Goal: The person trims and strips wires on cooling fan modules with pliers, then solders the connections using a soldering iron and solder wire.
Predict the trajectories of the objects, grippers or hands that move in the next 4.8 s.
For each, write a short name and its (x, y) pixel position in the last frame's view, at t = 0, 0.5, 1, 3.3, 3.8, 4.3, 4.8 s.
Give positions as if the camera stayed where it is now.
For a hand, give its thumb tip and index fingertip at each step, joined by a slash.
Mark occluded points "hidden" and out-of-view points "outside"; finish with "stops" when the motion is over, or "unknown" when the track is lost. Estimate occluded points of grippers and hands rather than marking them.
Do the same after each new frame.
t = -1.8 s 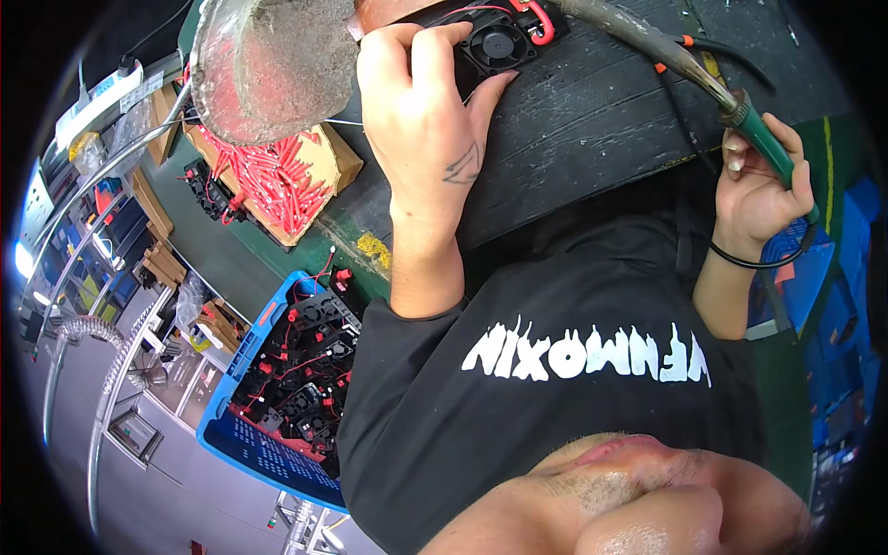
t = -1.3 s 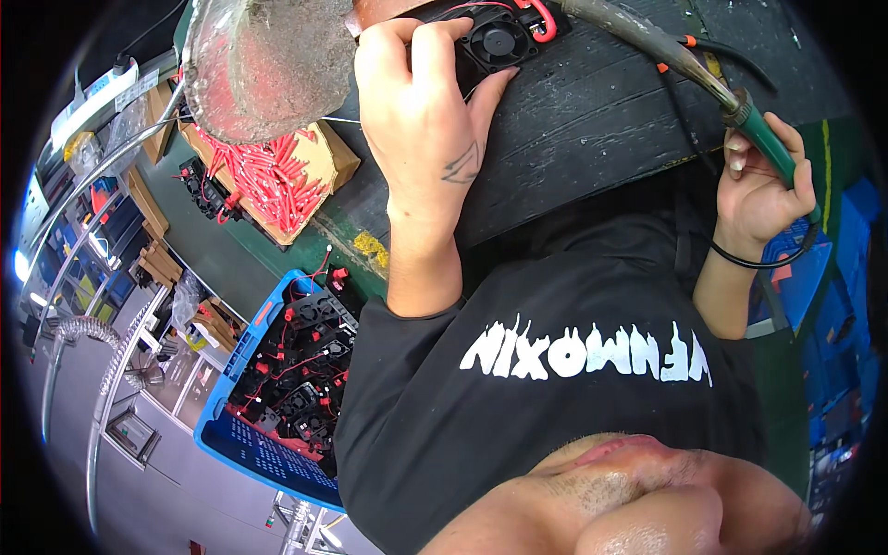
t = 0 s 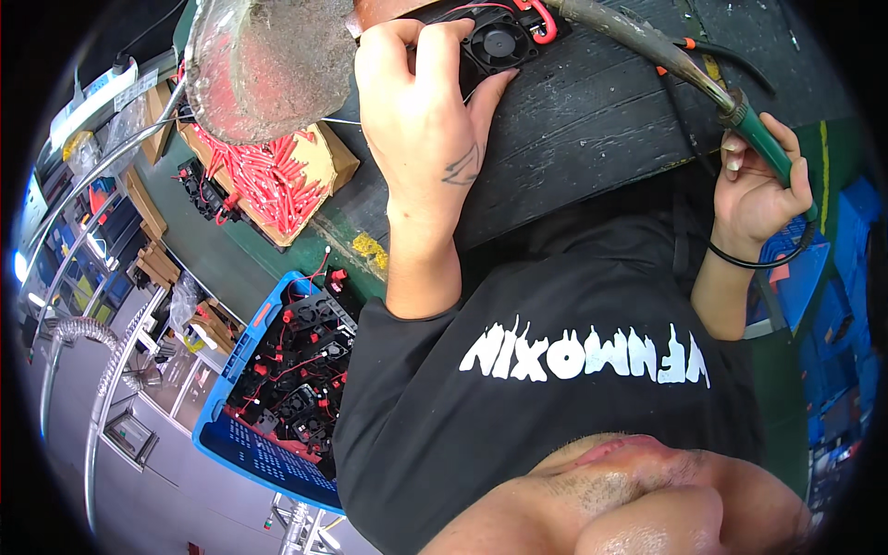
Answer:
right hand: (805, 166)/(758, 107) (804, 168)/(759, 108) (804, 184)/(764, 118) (808, 162)/(764, 104) stops

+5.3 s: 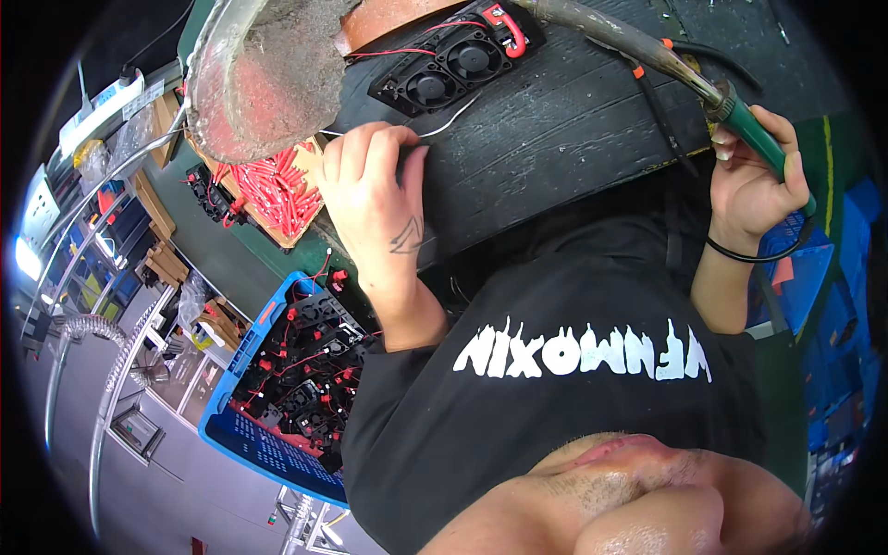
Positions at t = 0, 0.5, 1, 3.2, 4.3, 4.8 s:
green-handled soldering iron: (669, 62) (668, 65) (680, 76) hidden hidden (676, 66)
long silver solder wire: (333, 133) (298, 132) (315, 115) (325, 130) (315, 133) (310, 136)
left hand: (422, 150)/(411, 138) (432, 97)/(427, 71) (455, 79)/(440, 49) (458, 67)/(450, 41) (442, 66)/(439, 40) (421, 63)/(425, 42)
right hand: (800, 160)/(752, 102) (806, 167)/(755, 102) (819, 181)/(771, 118) unknown

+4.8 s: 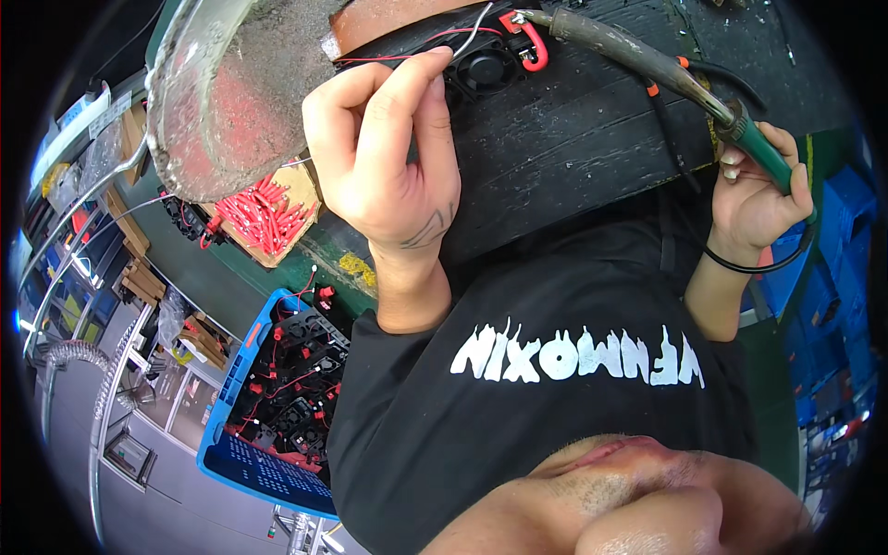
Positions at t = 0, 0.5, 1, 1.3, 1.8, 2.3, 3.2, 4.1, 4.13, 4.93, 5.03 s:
green-handled soldering iron: (677, 76) (681, 73) (685, 66) (680, 70) (683, 71) (683, 70) (681, 78) (682, 76) (682, 76) (729, 40) (733, 26)
long silver solder wire: (301, 161) (300, 163) (298, 160) (295, 163) (296, 163) (299, 160) hidden (317, 143) (316, 143) (327, 134) (328, 133)
left hand: (422, 72)/(431, 49) (426, 73)/(430, 49) (424, 72)/(428, 48) (428, 74)/(429, 52) (425, 76)/(426, 53) (440, 73)/(432, 47) unknown
right hand: (808, 174)/(760, 118) (809, 167)/(761, 109) (811, 169)/(765, 111) (807, 165)/(763, 110) (807, 166)/(762, 112) (808, 167)/(765, 114) (804, 169)/(761, 117) (805, 169)/(761, 116) (805, 169)/(761, 116) (850, 161)/(810, 104) unknown

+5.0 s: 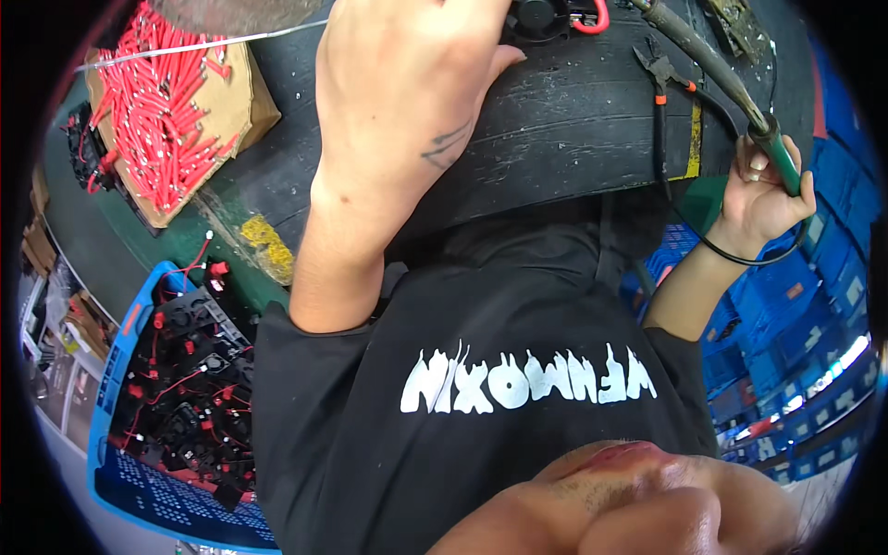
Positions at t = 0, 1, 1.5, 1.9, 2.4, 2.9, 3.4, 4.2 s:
green-handled soldering iron: (721, 72) (729, 65) (729, 59) stops
black dual-fan module with red wires: (519, 19) (550, 15) (545, 17) (555, 13) (554, 14) (555, 11) (553, 12) (536, 9)
left hand: (499, 35)/outside outside (515, 0)/outside (511, 1)/outside outside outside outside (504, 4)/outside
right hand: (809, 182)/(780, 131) (813, 152)/(779, 108) (818, 148)/(783, 107) (817, 150)/(783, 108) (820, 150)/(787, 108) (818, 143)/(784, 103) (816, 138)/(780, 98) (814, 140)/(776, 101)

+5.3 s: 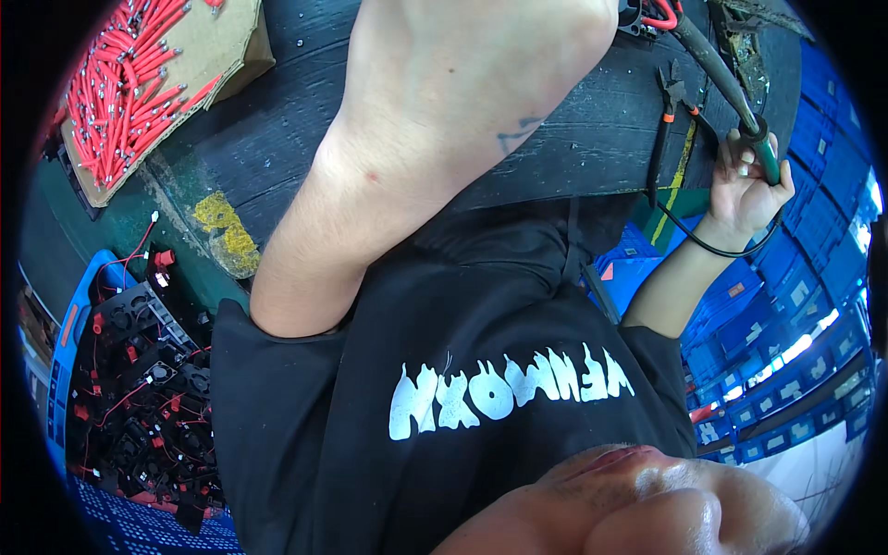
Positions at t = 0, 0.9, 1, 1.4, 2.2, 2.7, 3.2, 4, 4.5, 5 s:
green-handled soldering iron: (724, 80) (723, 80) (723, 80) (723, 76) (723, 76) (725, 88) (715, 105) (729, 134) (718, 95) (747, 91)
black dual-fan module with red wires: (626, 18) (627, 22) (626, 21) (625, 21) (625, 24) (616, 38) (594, 34) (590, 52) (566, 62) (579, 24)
long silver solder wire: hidden hidden hidden hidden hidden hidden outside outside (315, 30) outside
left hand: outside outside outside outside outside (571, 16)/outside (535, 24)/outside (508, 58)/(548, 39) (511, 62)/(534, 64) (510, 18)/outside
right hand: (787, 168)/(761, 131) (788, 170)/(762, 133) (788, 170)/(762, 133) (787, 167)/(761, 130) (788, 169)/(760, 130) (782, 185)/(761, 142) (761, 194)/(750, 152) (759, 168)/(747, 131) (746, 170)/(740, 133) (780, 171)/(766, 119)

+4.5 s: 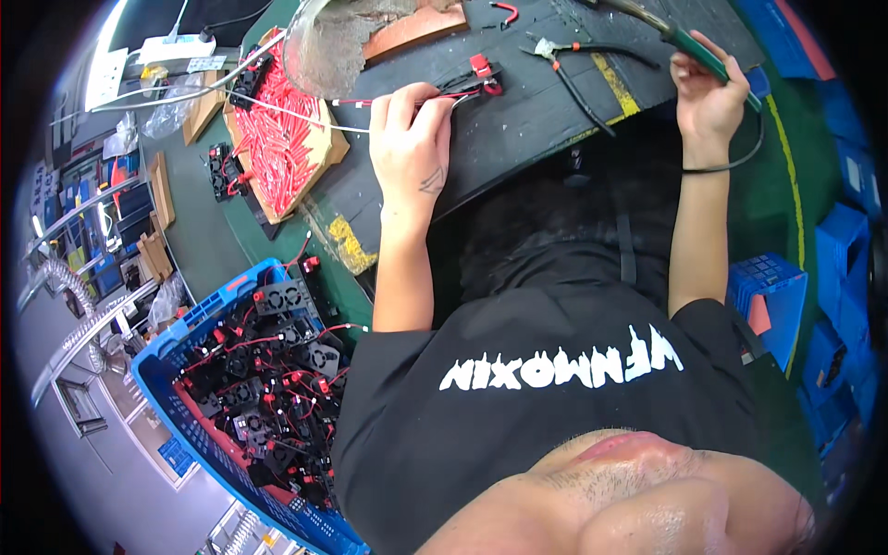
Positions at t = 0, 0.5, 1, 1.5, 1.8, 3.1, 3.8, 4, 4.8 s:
green-handled soldering iron: (663, 26) outside outside outside outside outside stops
black dual-fan module with red wires: (447, 90) (437, 71) (436, 73) (436, 73) (433, 74) (423, 65) (423, 65) (423, 65) (433, 95)
long silver solder wire: (347, 129) (337, 109) (344, 112) (355, 108) (351, 110) (354, 120) (400, 113) (411, 57) (438, 73)
left hand: (448, 108)/(449, 101) (435, 88)/(422, 61) (442, 91)/(430, 68) (451, 85)/(437, 69) (449, 86)/(435, 71) (463, 99)/(446, 87) (556, 132)/(565, 114) (525, 148)/(527, 135) (460, 106)/(436, 61)
right hand: (732, 63)/(695, 36) (735, 26)/(687, 0) (730, 9)/outside outside outside (500, 117)/(461, 77) (551, 90)/(547, 75) (585, 53)/(589, 46) (521, 27)/(527, 31)

